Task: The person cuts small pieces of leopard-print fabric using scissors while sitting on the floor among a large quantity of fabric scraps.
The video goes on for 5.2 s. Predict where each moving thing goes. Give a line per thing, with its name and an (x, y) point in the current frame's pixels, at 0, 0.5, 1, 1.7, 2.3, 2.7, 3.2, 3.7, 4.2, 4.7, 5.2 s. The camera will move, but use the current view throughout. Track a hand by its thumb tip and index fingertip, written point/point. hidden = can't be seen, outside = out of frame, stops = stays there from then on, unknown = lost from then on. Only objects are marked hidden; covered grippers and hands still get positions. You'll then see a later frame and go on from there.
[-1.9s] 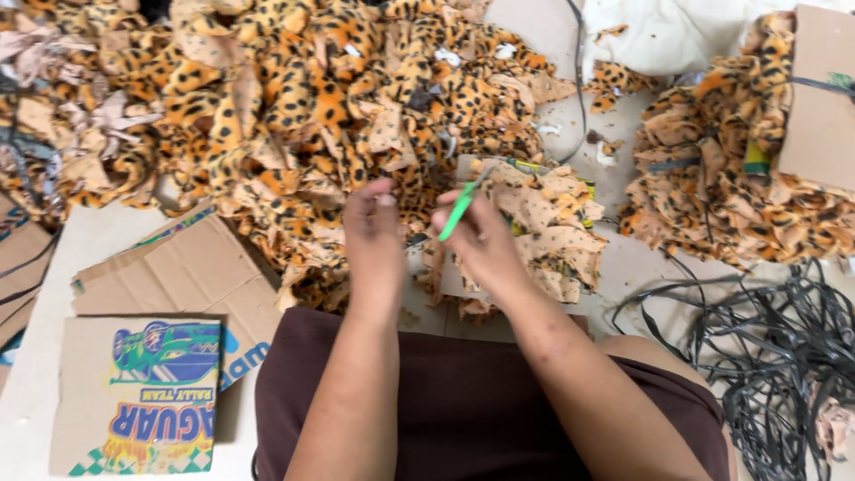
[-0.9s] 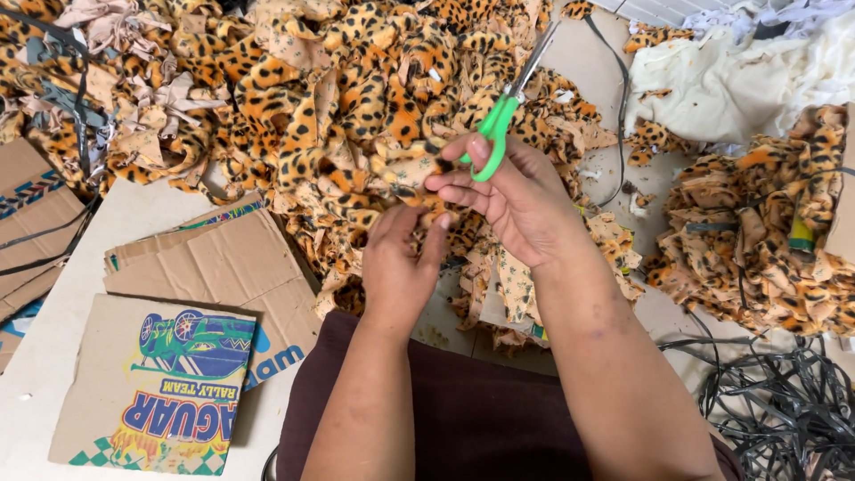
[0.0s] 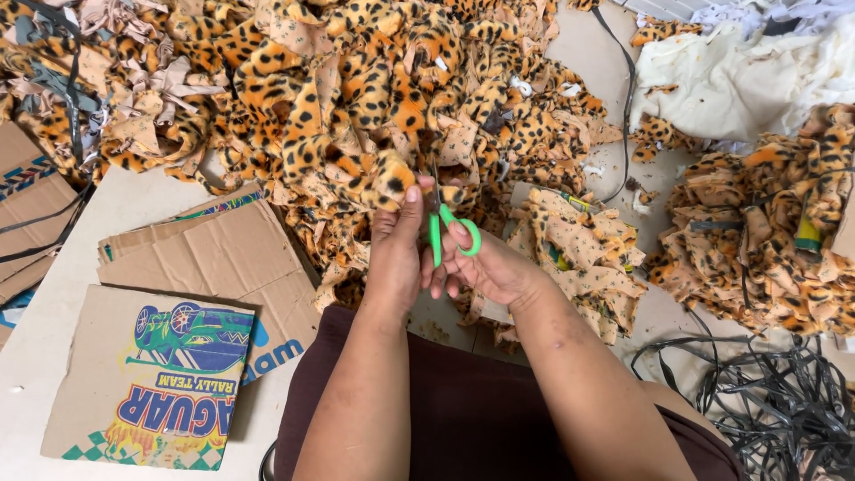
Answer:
green-handled scissors: (442, 214) (433, 213) (463, 217) (612, 280) (706, 305) (656, 249) (692, 249) (670, 272) (496, 272) (479, 152) (427, 213)
small leopard-print fabric piece: (381, 180) (370, 185) (355, 185) (568, 278) (655, 303) (647, 290) (652, 302) (637, 276) hidden hidden hidden
large leopard-print fabric scrap: (334, 120) (334, 120) (334, 120) (334, 120) (334, 120) (334, 120) (334, 120) (334, 120) (334, 120) (373, 150) (356, 124)
left hand: (416, 192)/(434, 182) (398, 190)/(422, 186) (383, 192)/(393, 193) (565, 291)/(560, 322) (665, 315)/(640, 282) (657, 305)/(637, 273) (622, 298)/(627, 286) (652, 346)/(639, 302) (362, 203)/(347, 220) (410, 193)/(402, 178) (346, 178)/(333, 154)
right hand: (452, 221)/(424, 270) (432, 223)/(423, 255) (464, 240)/(439, 266) (597, 318)/(620, 289) (680, 313)/(686, 292) (648, 282)/(658, 262) (678, 273)/(689, 255) (653, 271)/(653, 256) (476, 297)/(481, 275) (451, 172)/(438, 172) (408, 234)/(410, 233)

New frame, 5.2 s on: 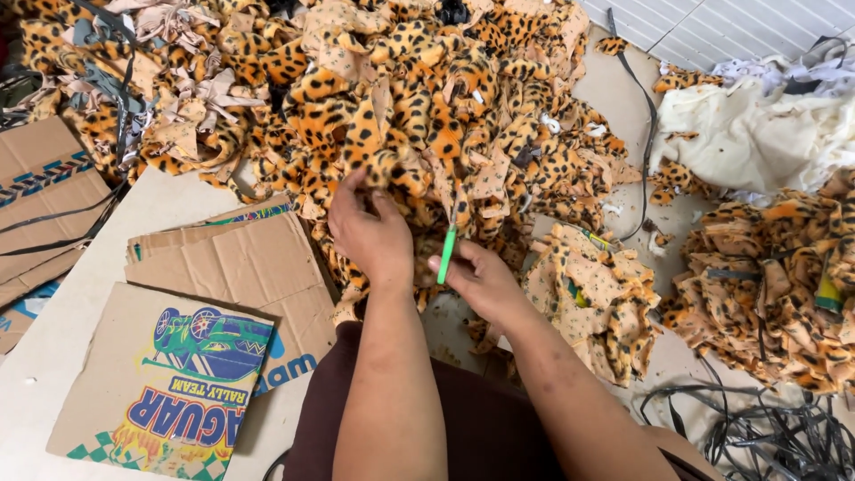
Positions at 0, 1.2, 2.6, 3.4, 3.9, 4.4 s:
green-handled scissors: (450, 240) (481, 262) (459, 230) (455, 226) (465, 214) (468, 180)
large leopard-print fabric scrap: (385, 147) (413, 160) (413, 141) (410, 141) (406, 141) (357, 190)
left hand: (372, 199)/(362, 175) (428, 216)/(441, 217) (417, 210)/(409, 157) (403, 208)/(392, 155) (386, 203)/(373, 159) (283, 201)/(269, 191)
right hand: (430, 260)/(430, 258) (488, 291)/(476, 309) (460, 261)/(461, 269) (460, 261)/(464, 265) (468, 246)/(466, 259) (445, 204)/(437, 204)

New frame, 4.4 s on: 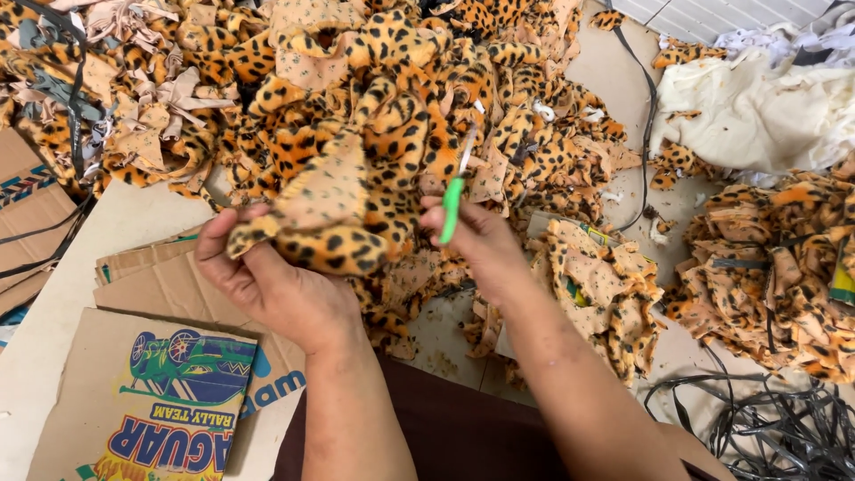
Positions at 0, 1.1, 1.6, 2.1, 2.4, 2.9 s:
green-handled scissors: (457, 187) (427, 318) (458, 288) (427, 230) (433, 255) (766, 343)
large leopard-print fabric scrap: (334, 207) (347, 185) (349, 181) (346, 169) (332, 163) (386, 200)
narrow leopard-print fabric strip: hidden (414, 245) (426, 248) (457, 269) (480, 284) (529, 316)
left hand: (248, 229)/(229, 221) (399, 190)/(382, 200) (397, 190)/(412, 198) (403, 195)/(416, 209) (356, 180)/(397, 167) (478, 241)/(523, 207)
right hand: (432, 217)/(425, 213) (431, 347)/(426, 316) (490, 311)/(423, 348) (448, 232)/(400, 288) (453, 272)/(402, 311) (727, 377)/(693, 322)

